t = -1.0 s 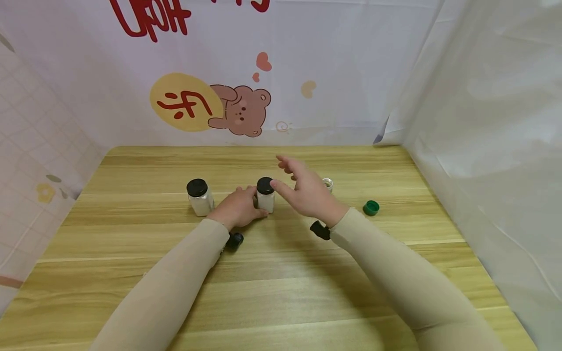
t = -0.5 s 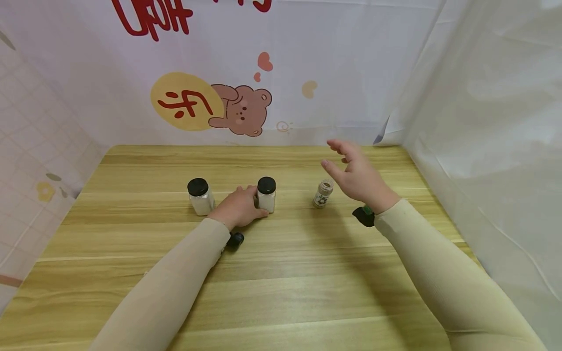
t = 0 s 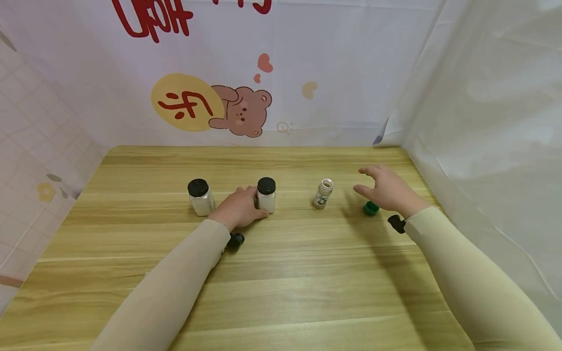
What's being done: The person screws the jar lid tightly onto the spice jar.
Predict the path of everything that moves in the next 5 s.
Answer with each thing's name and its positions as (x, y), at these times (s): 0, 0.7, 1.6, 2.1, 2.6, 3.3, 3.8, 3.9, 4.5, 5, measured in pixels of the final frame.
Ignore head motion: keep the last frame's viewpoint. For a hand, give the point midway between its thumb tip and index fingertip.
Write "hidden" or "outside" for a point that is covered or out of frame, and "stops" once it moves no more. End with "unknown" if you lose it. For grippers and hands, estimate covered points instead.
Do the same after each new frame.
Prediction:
left hand: (265, 202) (264, 205) (267, 192) (290, 174) (327, 192) (323, 196) stops
right hand: (357, 179) (371, 212) stops

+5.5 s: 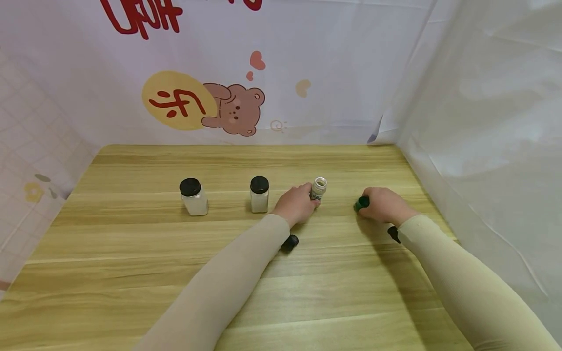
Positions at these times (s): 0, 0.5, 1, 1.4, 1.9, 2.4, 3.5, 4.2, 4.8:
green jar lid: (362, 203) (357, 194) (349, 188) (341, 186) (335, 184) (334, 184) (331, 181) (324, 181) (324, 180)
right hand: (365, 209) (358, 198) (349, 193) (342, 191) (336, 190) (335, 189) (331, 186) (323, 187) (322, 185)

